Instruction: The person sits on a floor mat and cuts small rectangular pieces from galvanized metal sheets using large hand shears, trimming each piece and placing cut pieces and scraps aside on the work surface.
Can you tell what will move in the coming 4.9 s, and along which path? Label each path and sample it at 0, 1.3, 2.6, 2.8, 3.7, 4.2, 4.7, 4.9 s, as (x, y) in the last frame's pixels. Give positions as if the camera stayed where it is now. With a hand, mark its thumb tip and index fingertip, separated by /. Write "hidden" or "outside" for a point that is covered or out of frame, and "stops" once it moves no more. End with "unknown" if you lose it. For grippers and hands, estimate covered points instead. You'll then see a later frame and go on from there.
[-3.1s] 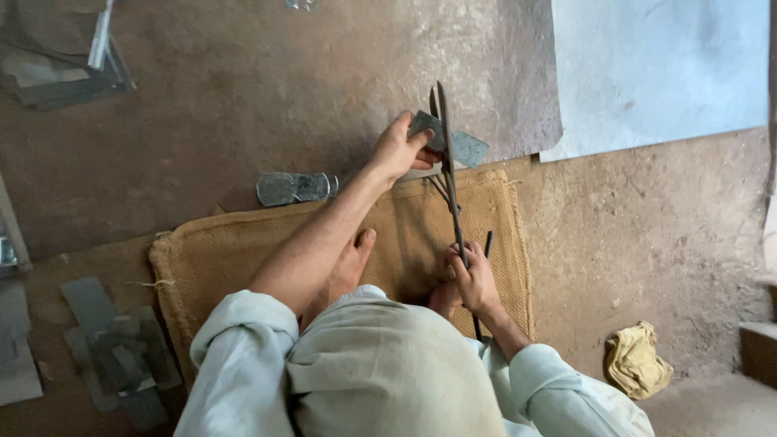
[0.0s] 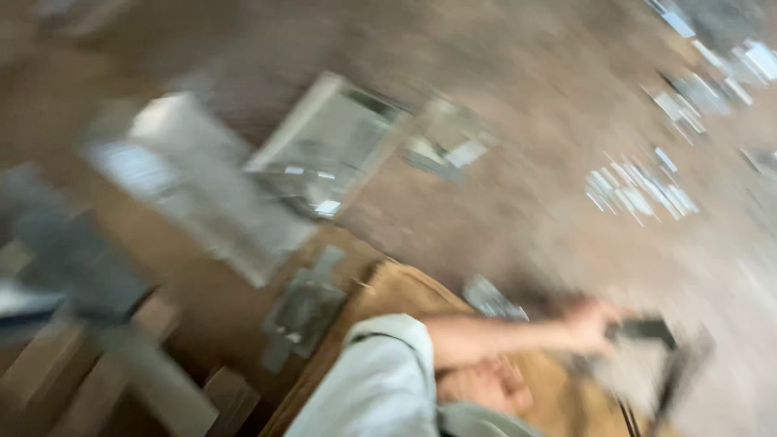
large hand shears: (668, 395) outside outside outside outside outside outside (618, 436)
small metal strip: (640, 330) (630, 373) (633, 369) (633, 373) (626, 376) (627, 378) (626, 383) (631, 374)
left hand: (619, 356)/(658, 318) (599, 395)/(633, 355) (596, 356)/(637, 353) (595, 357)/(646, 356) (585, 365)/(645, 370) (586, 350)/(641, 368) (593, 344)/(636, 369) (607, 335)/(646, 366)
right hand: (568, 423)/(594, 417) outside outside outside outside outside outside outside

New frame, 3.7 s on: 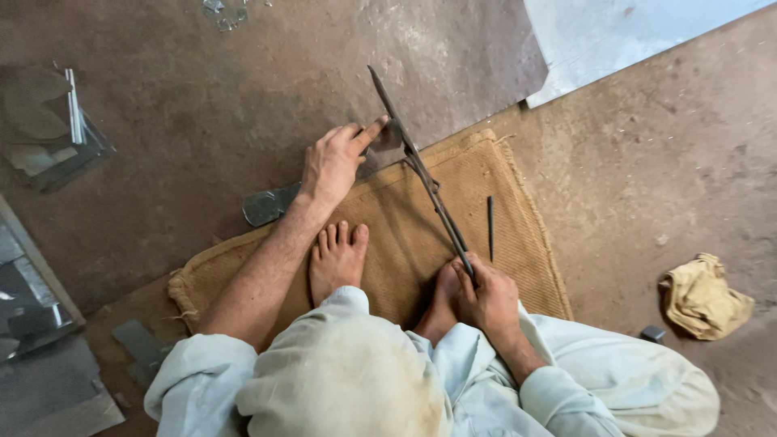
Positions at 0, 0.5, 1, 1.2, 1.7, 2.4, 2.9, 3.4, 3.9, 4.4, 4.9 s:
small metal strip: (384, 137) (386, 137) (389, 142) (381, 134) (396, 219) (355, 114) (387, 136) (379, 130) (377, 132) (377, 131) (384, 136)
left hand: (363, 159)/(384, 121) (351, 150)/(383, 121) (348, 142)/(382, 126) (343, 127)/(380, 118) (403, 258)/(396, 196) (361, 146)/(344, 100) (388, 163)/(373, 121) (388, 164)/(364, 113) (378, 164)/(371, 114) (363, 151)/(374, 113) (360, 147)/(378, 121)
right hand: (460, 271)/(461, 265) (456, 271)/(460, 268) (458, 275)/(459, 265) (457, 266)/(457, 259) (399, 274)/(409, 241) (455, 274)/(473, 263) (449, 272)/(456, 259) (454, 254)/(454, 245) (445, 257)/(456, 251) (447, 255)/(455, 252) (454, 267)/(463, 262)

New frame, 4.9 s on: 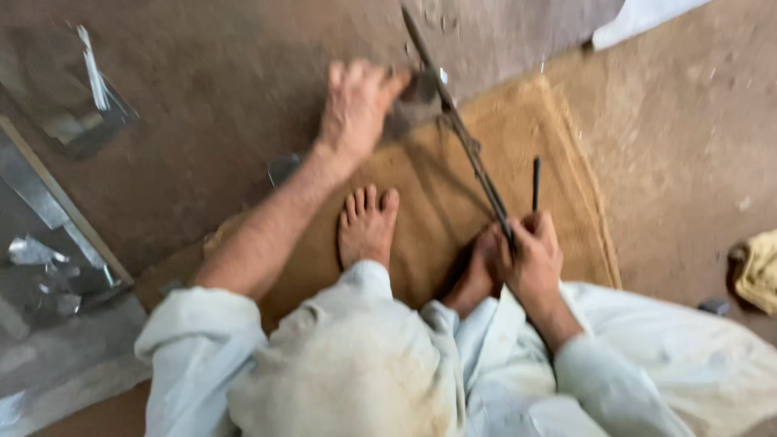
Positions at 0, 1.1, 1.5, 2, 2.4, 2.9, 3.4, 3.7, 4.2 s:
small metal strip: (419, 85) (420, 86) (377, 77) (403, 80) (358, 58) (292, 26) (318, 163) (318, 167) (371, 202)
stack of rounded metal strips: (287, 171) (287, 171) (287, 171) (287, 171) (287, 171) (287, 171) (315, 168) (313, 172) (353, 202)
left hand: (392, 98)/(413, 67) (395, 75)/(417, 64) (383, 106)/(373, 60) (420, 73)/(417, 66) unknown
right hand: (494, 233)/(505, 228) (496, 232)/(509, 231) (489, 228)/(510, 218) (490, 230)/(518, 208) (489, 233)/(509, 220) (490, 227)/(510, 218) (487, 228)/(507, 212) (437, 236)/(445, 211) (369, 241)/(372, 188)

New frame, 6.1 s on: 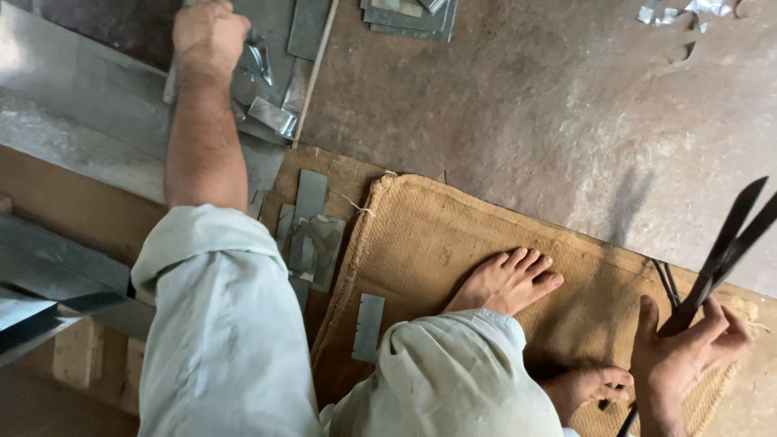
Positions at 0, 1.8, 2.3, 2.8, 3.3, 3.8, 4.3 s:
round notched metal template: hidden hidden (524, 109) outside outside (520, 112) (526, 119)
stack of square metal sheets: outside outside outside outside outside (512, 119) (529, 128)
square galvanized sheet: hidden hidden (518, 113) outside outside (512, 117) (525, 124)
right hand: (646, 309)/(706, 308) (645, 300)/(698, 300) (643, 299)/(697, 299) (643, 299)/(694, 299) (639, 302)/(690, 304) (641, 299)/(689, 302) (646, 298)/(695, 300)

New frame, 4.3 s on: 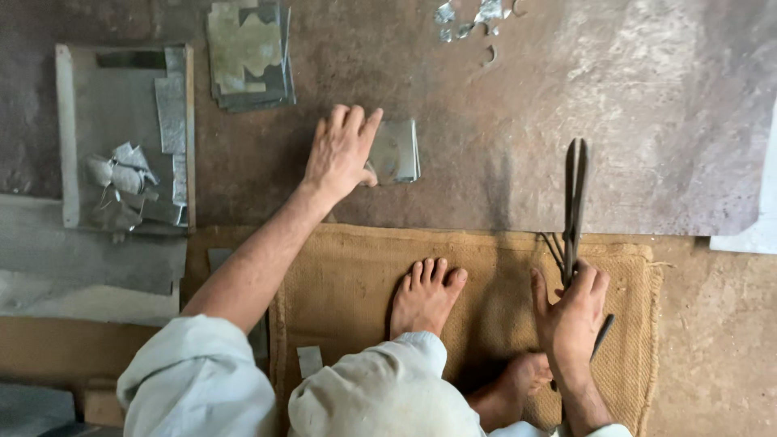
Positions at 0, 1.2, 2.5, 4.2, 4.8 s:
large hand shears: (571, 252) (572, 262) (569, 281) (552, 273) (534, 204)
round notched metal template: (379, 148) hidden hidden hidden (335, 102)
square galvanized sheet: (386, 151) hidden hidden hidden (346, 90)
pile of shiny metal scraps: (474, 17) hidden hidden hidden outside
right hand: (535, 271)/(576, 260) (535, 291)/(575, 273) (533, 308)/(573, 291) (540, 288)/(567, 272) (538, 205)/(555, 187)

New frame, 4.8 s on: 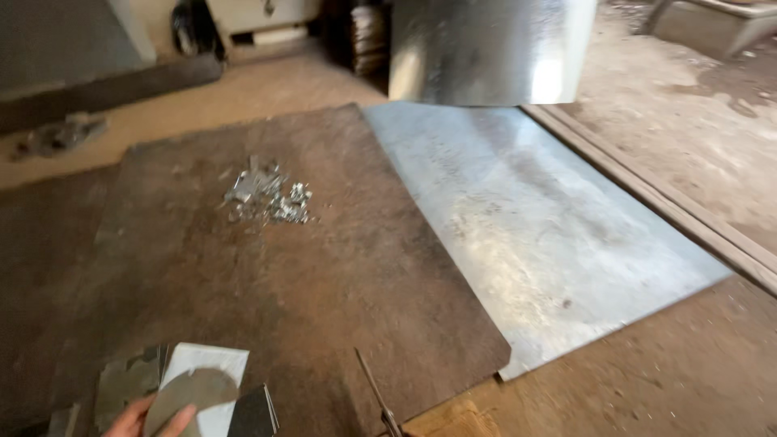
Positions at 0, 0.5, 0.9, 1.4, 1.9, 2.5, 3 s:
large hand shears: (387, 416) (390, 428) (405, 418) stops
round notched metal template: (192, 401) (185, 413) (178, 427) outside outside outside outside
square galvanized sheet: (200, 388) (192, 404) (182, 421) outside outside outside outside
thin black scribe: outside outside outside outside outside (233, 411) (265, 400)
left hand: (190, 402)/(176, 385) outside unknown
right hand: (385, 415)/(395, 395) outside outside outside outside outside/(220, 417) (270, 414)/(274, 396)

